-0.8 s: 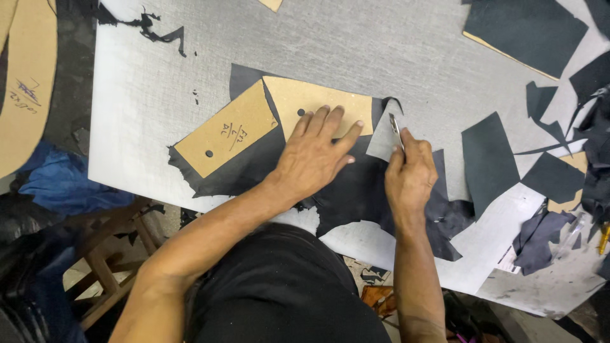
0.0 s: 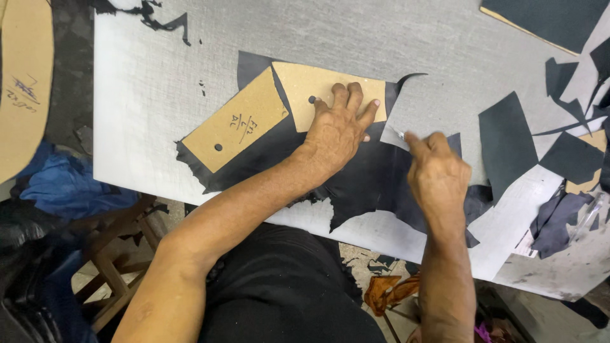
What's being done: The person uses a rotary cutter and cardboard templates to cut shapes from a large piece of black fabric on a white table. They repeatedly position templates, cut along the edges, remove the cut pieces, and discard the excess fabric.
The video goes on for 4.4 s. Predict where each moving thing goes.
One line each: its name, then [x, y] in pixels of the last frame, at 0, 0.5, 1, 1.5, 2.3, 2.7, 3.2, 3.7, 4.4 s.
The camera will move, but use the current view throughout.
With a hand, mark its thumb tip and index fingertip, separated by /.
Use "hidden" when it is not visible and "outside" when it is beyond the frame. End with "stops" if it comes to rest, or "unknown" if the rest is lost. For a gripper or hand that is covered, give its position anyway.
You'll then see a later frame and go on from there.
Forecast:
metal cutter knife: [404, 137] [396, 128] [386, 138] [374, 143] [396, 121] [299, 66] [435, 92] [301, 96] [312, 136]
left hand: [365, 138]/[375, 100] [326, 105]/[343, 83] [325, 132]/[338, 102] [308, 133]/[331, 107] [321, 134]/[337, 101] [328, 133]/[335, 108] [328, 112]/[331, 94] [344, 85]/[335, 84] [332, 77]/[355, 89]
right hand: [417, 144]/[407, 127] [403, 139]/[405, 125] [390, 136]/[395, 117] [377, 133]/[380, 125] [391, 125]/[399, 106] [317, 73]/[305, 61] [428, 103]/[428, 95] [301, 104]/[305, 93] [313, 146]/[316, 139]

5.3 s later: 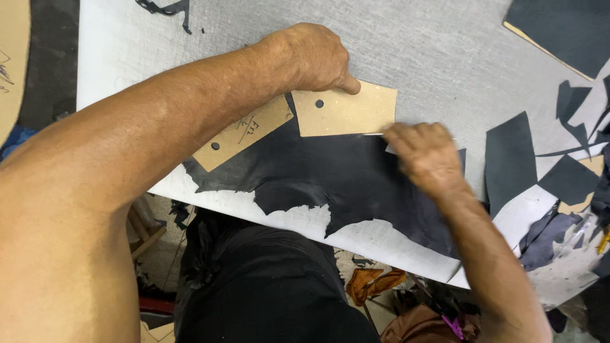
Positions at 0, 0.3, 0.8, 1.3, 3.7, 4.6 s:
metal cutter knife: [383, 134] [389, 140] [390, 279] [298, 310] hidden hidden
tapered cardboard template with hole: [343, 110] [343, 110] [389, 230] [308, 281] hidden hidden
black fabric cutout: hidden hidden [332, 90] [361, 105] hidden hidden
dark green-black fabric panel: [510, 160] [510, 160] [510, 160] [510, 160] [510, 160] [331, 140]
left hand: [302, 74]/[347, 90] [302, 98]/[342, 82] [283, 68]/[280, 43] [362, 89]/[368, 75] [187, 225]/[183, 209] [319, 155]/[332, 138]
right hand: [404, 155]/[389, 127] [382, 145]/[411, 118] [384, 265]/[385, 264] [296, 293]/[293, 300] [408, 108]/[409, 104] [371, 177]/[375, 168]

